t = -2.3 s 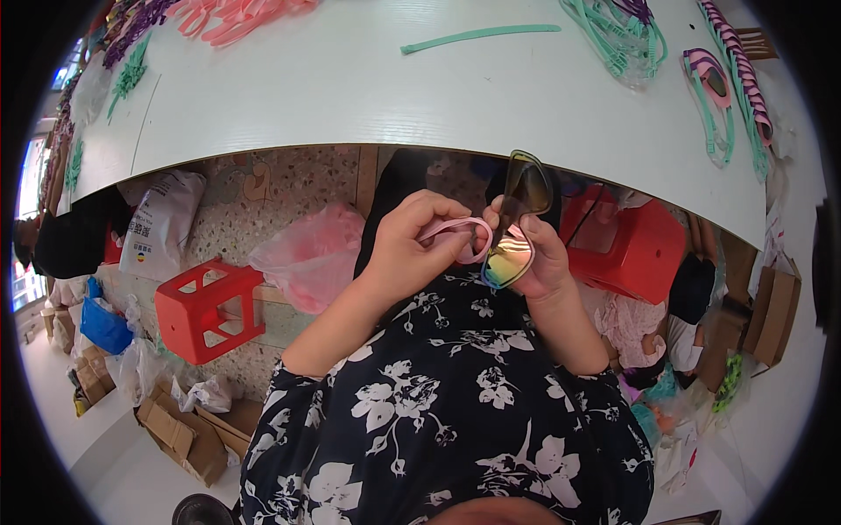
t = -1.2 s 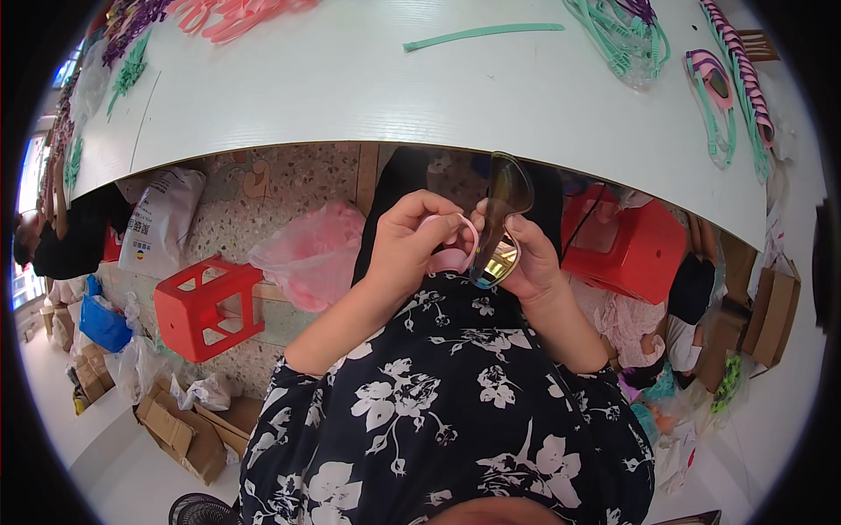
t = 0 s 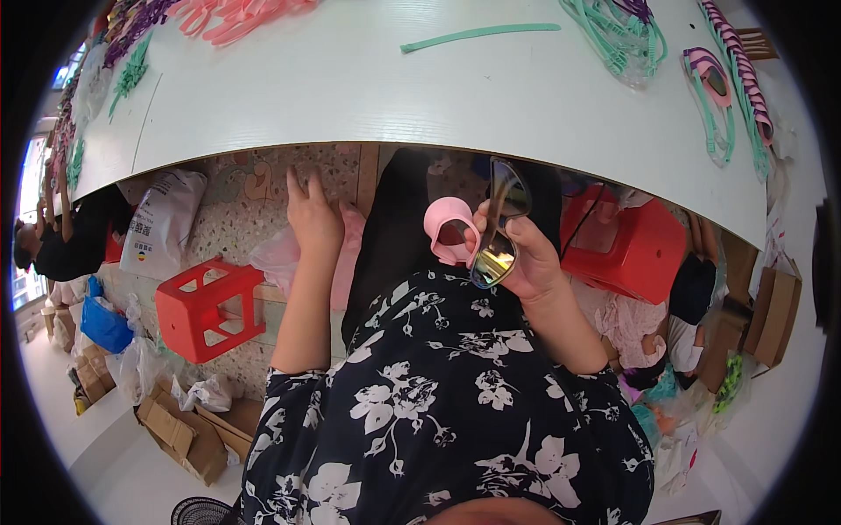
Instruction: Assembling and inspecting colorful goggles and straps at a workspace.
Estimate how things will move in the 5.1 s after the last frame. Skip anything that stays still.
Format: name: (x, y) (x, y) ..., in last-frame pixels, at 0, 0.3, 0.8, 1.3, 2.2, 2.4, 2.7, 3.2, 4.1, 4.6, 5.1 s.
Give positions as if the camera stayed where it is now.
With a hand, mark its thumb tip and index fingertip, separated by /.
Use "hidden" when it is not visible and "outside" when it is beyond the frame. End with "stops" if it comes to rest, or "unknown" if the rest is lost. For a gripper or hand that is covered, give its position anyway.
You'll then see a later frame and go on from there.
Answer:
rainbow mirrored goggle lens: (498, 224) (481, 236) (470, 227) (476, 217) (469, 223) (479, 210) (484, 207) (473, 214) (459, 211) stops
pink silicone goggle gasket: (451, 230) (441, 231) (436, 194) (447, 209) (448, 212) (459, 203) (468, 208) (453, 216) (444, 225) (444, 224) (450, 228)
left hand: (336, 185)/(326, 173) (423, 192)/(435, 199) (418, 179)/(434, 177) (428, 181)/(438, 185) (433, 190)/(440, 197) (450, 183)/(452, 178) (452, 209)/(462, 186) (458, 243)/(455, 192) (461, 249)/(450, 190) (463, 255)/(451, 197) (461, 257)/(457, 197)
right hand: (515, 224)/(479, 207) (494, 235)/(470, 214) (486, 243)/(494, 211) (488, 235)/(501, 205) (481, 241)/(493, 212) (490, 232)/(501, 206) (494, 231)/(505, 203) (482, 238)/(489, 209) (474, 235)/(479, 207) stops

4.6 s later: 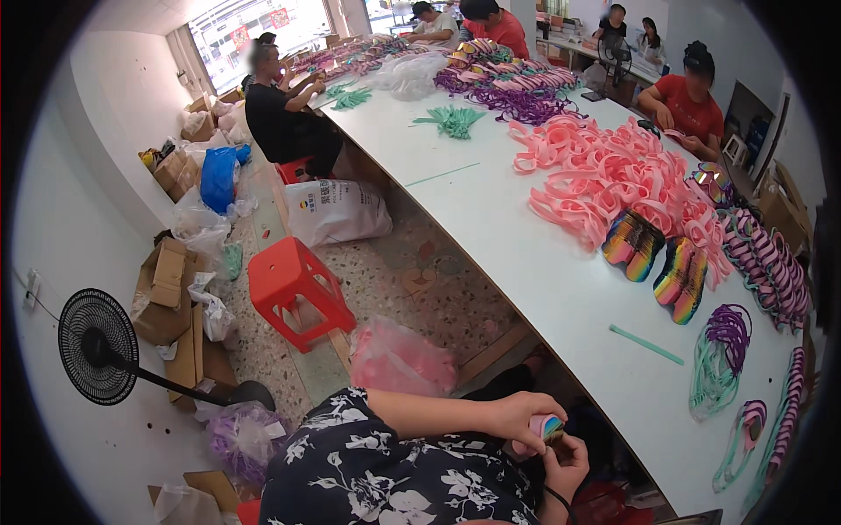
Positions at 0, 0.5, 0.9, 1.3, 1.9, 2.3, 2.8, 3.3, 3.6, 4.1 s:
left hand: (540, 451)/(562, 418) (536, 452)/(562, 421) (538, 452)/(562, 419) (536, 452)/(562, 422) (532, 454)/(558, 425) (532, 452)/(560, 422) (534, 443)/(559, 414) (537, 439)/(559, 411) (537, 433)/(554, 404) (535, 432)/(553, 408)
right hand: (546, 451)/(562, 437) (546, 450)/(562, 438) (546, 449)/(563, 436) (546, 450)/(561, 437) (564, 454)/(564, 430) (569, 446)/(564, 435) (560, 451)/(567, 433) (553, 452)/(565, 433) (533, 450)/(564, 426) (528, 455)/(563, 424)

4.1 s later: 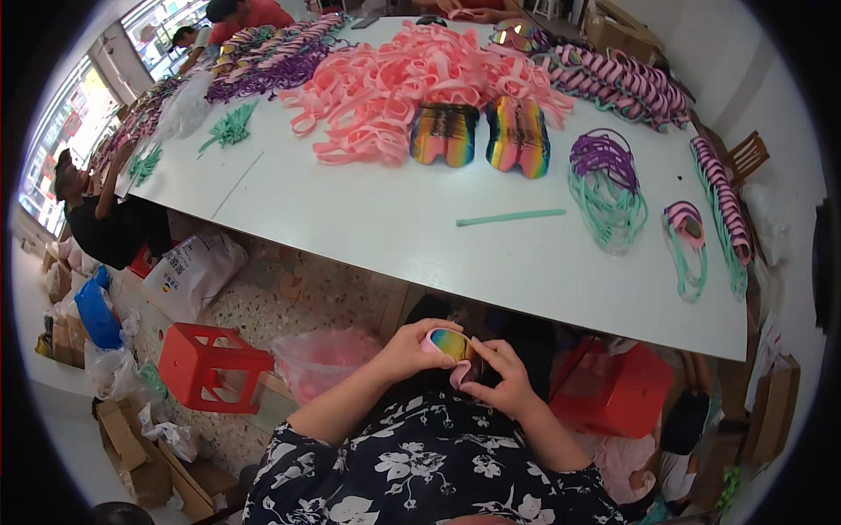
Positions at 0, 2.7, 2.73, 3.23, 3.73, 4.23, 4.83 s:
rainbow mirrored goggle lens: (452, 346) (465, 355) (467, 352) (474, 342) (479, 336) (485, 351) (490, 360)
pink silicone goggle gasket: (449, 357) (469, 360) (470, 358) (477, 349) (481, 342) (486, 357) (493, 366)
left hand: (453, 364)/(457, 330) (452, 362)/(448, 335) (454, 362)/(449, 335) (465, 352)/(454, 332) (472, 347)/(461, 330) (479, 362)/(472, 338) (488, 379)/(477, 344)
right hand: (464, 387)/(474, 341) (511, 363)/(492, 347) (507, 363)/(491, 346) (502, 363)/(501, 337) (485, 384)/(499, 347) (505, 362)/(493, 356) (487, 371)/(491, 355)

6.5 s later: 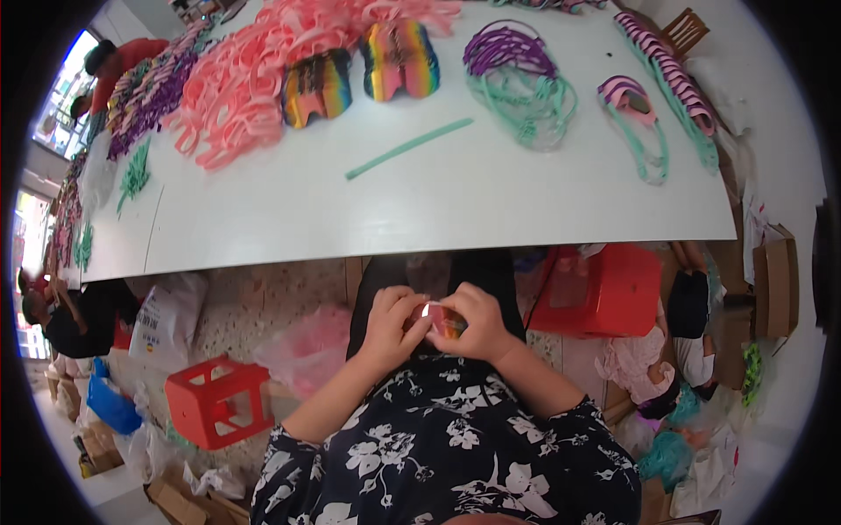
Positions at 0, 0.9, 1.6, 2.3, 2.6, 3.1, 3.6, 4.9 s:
rainbow mirrored goggle lens: (440, 322) (429, 297) (413, 298) (419, 305) (432, 325) (448, 320) (441, 320) (481, 323)
pink silicone goggle gasket: (436, 327) (417, 304) (403, 304) (407, 310) (416, 333) (436, 327) (428, 327) (478, 327)
purple goggle frame with green strap: hidden hidden hidden (581, 105) (513, 286) (448, 329) (439, 328) (482, 328)
left hand: (427, 319)/(423, 299) (429, 307)/(437, 299) (417, 306)/(427, 299) (429, 314)/(435, 303) (444, 346)/(452, 322) (458, 339)/(466, 324) (449, 336)/(452, 314) (489, 323)/(483, 296)
right hand: (432, 333)/(445, 309) (428, 320)/(444, 302) (490, 68)/(489, 66) (617, 120)/(608, 109) (533, 332)/(537, 309) (477, 335)/(474, 314) (468, 336)/(463, 319) (500, 313)/(504, 298)

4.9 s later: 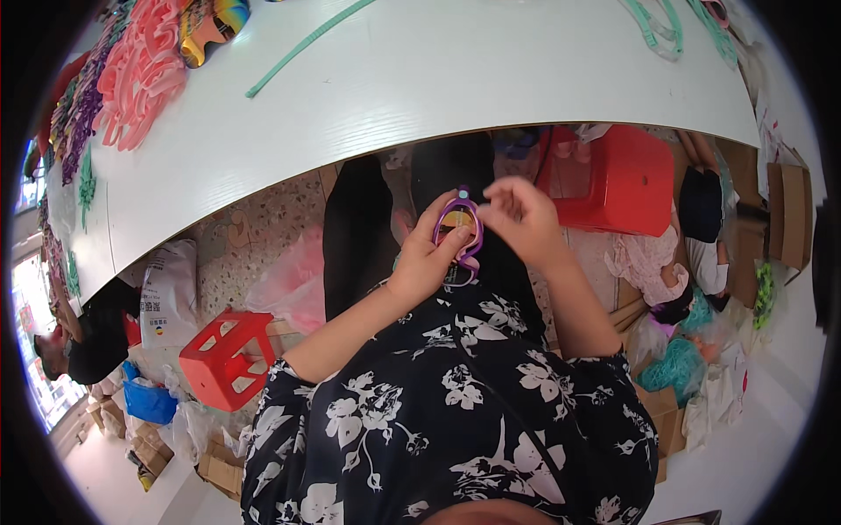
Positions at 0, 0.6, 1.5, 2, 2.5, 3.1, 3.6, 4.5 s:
rainbow mirrored goggle lens: (457, 230) (464, 239) (457, 244) (469, 243) (465, 237) (464, 234) (462, 235) (455, 231)
pink silicone goggle gasket: (455, 235) (462, 245) (457, 249) (467, 247) (464, 242) (463, 240) (461, 241) (454, 239)
left hand: (467, 230)/(456, 195) (469, 247)/(462, 205) (438, 234)/(437, 227) (455, 228)/(455, 225) (451, 224)/(449, 220) (453, 250)/(435, 253) (452, 240)/(443, 232) (424, 215)/(425, 206)
right hand: (479, 216)/(482, 196) (485, 238)/(478, 216) (472, 238)/(466, 216) (485, 219)/(483, 218) (479, 206)/(480, 208) (469, 246)/(483, 223) (480, 231)/(461, 203) (456, 266)/(478, 219)

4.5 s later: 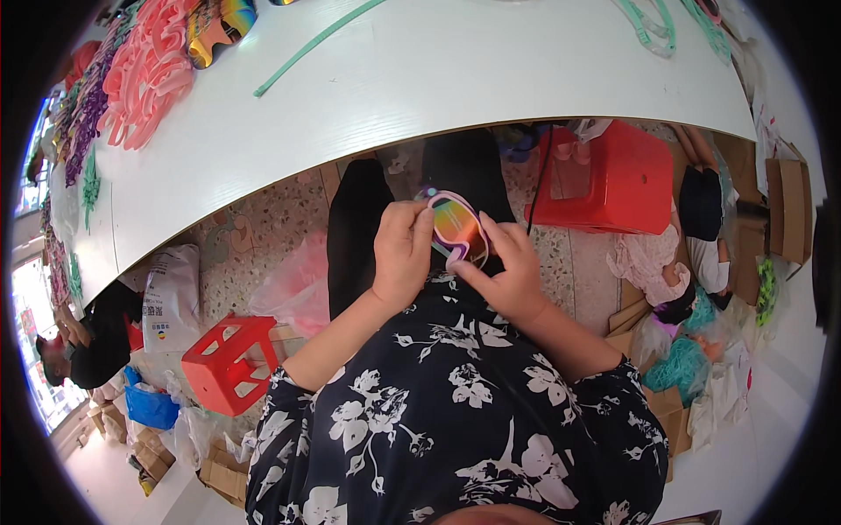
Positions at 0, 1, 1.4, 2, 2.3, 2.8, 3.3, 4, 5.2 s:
rainbow mirrored goggle lens: (459, 228) (482, 255) (477, 253) (468, 240) (458, 239) (451, 234) (432, 237) (449, 255) (448, 257)
pink silicone goggle gasket: (457, 236) (481, 259) (475, 258) (466, 246) (457, 246) (448, 240) (434, 246) (449, 262) (448, 263)
purple goggle frame with green strap: (453, 232) (482, 245) (477, 243) (467, 238) (458, 239) (451, 240) (433, 241) (449, 257) (448, 259)
left hand: (428, 213)/(429, 205) (472, 229)/(468, 228) (468, 230)/(463, 228) (450, 230)/(440, 229) (442, 248)/(435, 242) (447, 251)/(426, 241) (429, 252)/(419, 210) (442, 272)/(427, 231) (445, 275)/(436, 240)
right hand: (460, 263)/(481, 216) (487, 244)/(483, 233) (482, 238)/(479, 227) (473, 259)/(479, 212) (466, 257)/(470, 214) (454, 242)/(448, 201) (458, 243)/(463, 220) (460, 278)/(463, 232) (452, 276)/(453, 241)

